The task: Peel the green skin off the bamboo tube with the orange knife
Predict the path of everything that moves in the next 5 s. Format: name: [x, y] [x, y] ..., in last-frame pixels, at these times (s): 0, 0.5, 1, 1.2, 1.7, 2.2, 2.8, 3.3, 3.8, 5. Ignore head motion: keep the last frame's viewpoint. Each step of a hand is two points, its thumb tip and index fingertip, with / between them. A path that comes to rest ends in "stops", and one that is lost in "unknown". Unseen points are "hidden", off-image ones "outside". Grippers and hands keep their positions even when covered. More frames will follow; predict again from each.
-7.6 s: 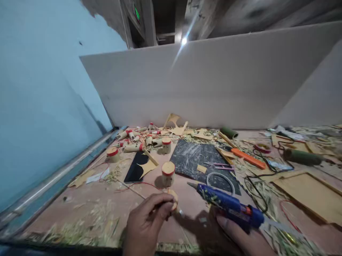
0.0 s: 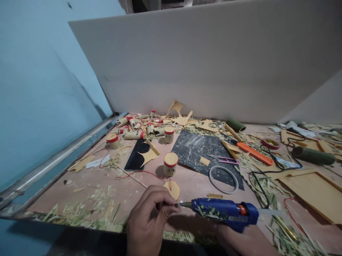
blue hot glue gun: [238, 206] [253, 201] [222, 210] [225, 229] stops
small black bead: [176, 205] [176, 201] [168, 198] [164, 197] [156, 196] hidden hidden hidden hidden hidden
red-rimmed bamboo drum toy with string: [172, 191] [172, 191] [172, 191] [172, 191] [170, 194] [176, 192] [179, 195] [180, 196] [180, 199] [183, 201]
left hand: [172, 198]/[173, 207] [171, 196]/[173, 205] [168, 194]/[166, 199] [164, 194]/[162, 198] [154, 195]/[152, 200] [157, 204]/[157, 209] [163, 199]/[165, 205] [161, 200]/[167, 204] [161, 203]/[164, 211] [171, 204]/[181, 204]

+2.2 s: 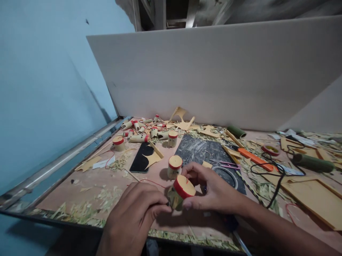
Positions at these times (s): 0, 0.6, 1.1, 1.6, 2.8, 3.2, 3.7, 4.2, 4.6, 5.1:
red-rimmed bamboo drum toy with string: [181, 193] [184, 196] [185, 196] [186, 199] [189, 200] [190, 200] [190, 202] [189, 200] [188, 197] [191, 192]
thin bamboo stick: [133, 176] [133, 176] [133, 176] [133, 176] [133, 176] [133, 176] [133, 176] [133, 176] [159, 198] [157, 198]
left hand: [166, 200]/[166, 206] [171, 197]/[173, 203] [169, 198]/[175, 202] [170, 199]/[172, 207] [179, 201]/[188, 200] [186, 207]/[188, 194] [181, 203]/[189, 203] [149, 188]/[151, 175] [146, 181]/[151, 181] [146, 179]/[141, 184]
right hand: [183, 211]/[185, 183] [185, 219]/[187, 184] [185, 223]/[187, 185] [187, 218]/[185, 186] [190, 199]/[176, 184] [193, 200]/[177, 183] [191, 201]/[176, 184] [193, 200]/[179, 184] [191, 195]/[176, 178] [195, 190]/[179, 166]

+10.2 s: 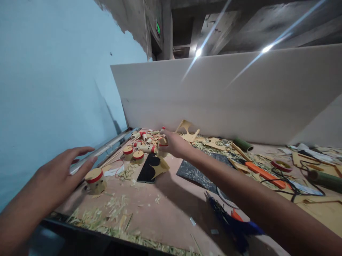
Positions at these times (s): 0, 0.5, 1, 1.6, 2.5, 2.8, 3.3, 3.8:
red-rimmed bamboo drum toy: [162, 146] [115, 182] stops
tan sheet scrap with curved cutouts: [160, 167] [160, 167] [163, 167] [215, 139] [209, 138] stops
white tape ring: [229, 198] [229, 198] [229, 198] [229, 198] [227, 188] [230, 176] [267, 145] [279, 156]
left hand: [96, 157]/[94, 153] [97, 156]/[98, 151] [153, 177]/[152, 185] [150, 172]/[153, 169] [195, 174]/[190, 182] [196, 172]/[190, 180] [196, 172]/[191, 181] [199, 174]/[193, 183]
right hand: [159, 149]/[159, 137] [113, 190]/[109, 166] [163, 162]/[165, 157] [226, 152]/[227, 155] [226, 203]/[234, 200] [228, 185]/[235, 188] [263, 145]/[264, 152] [266, 157]/[266, 158]

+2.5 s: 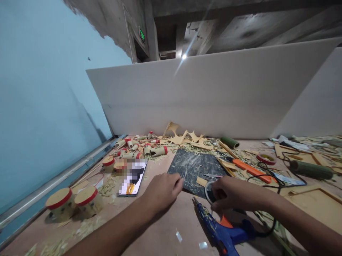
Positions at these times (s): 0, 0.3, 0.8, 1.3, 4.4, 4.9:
blue hot glue gun: [217, 231] [217, 231] [217, 231] [217, 231] hidden [329, 198]
white tape ring: [215, 193] [217, 180] [250, 142] [263, 151] [246, 154] [246, 154]
left hand: [182, 180]/[177, 190] [182, 178]/[177, 188] [183, 178]/[178, 189] [185, 180]/[179, 191] [179, 174]/[182, 175] [178, 174]/[180, 175]
right hand: [215, 210]/[223, 205] [215, 190]/[222, 192] [246, 142]/[248, 149] [252, 153]/[251, 154] unknown

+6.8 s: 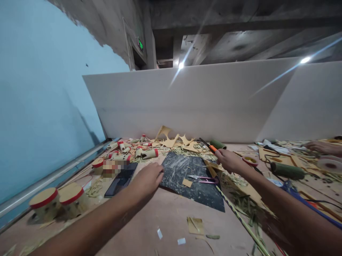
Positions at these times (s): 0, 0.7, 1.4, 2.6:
orange utility knife: [214, 150] [210, 159] [202, 170] [161, 179]
green bamboo tube: [218, 145] [218, 145] [218, 145] [213, 140]
right hand: [215, 153]/[215, 162] [207, 159]/[209, 165] [196, 169]/[195, 167] [211, 142]/[215, 147]

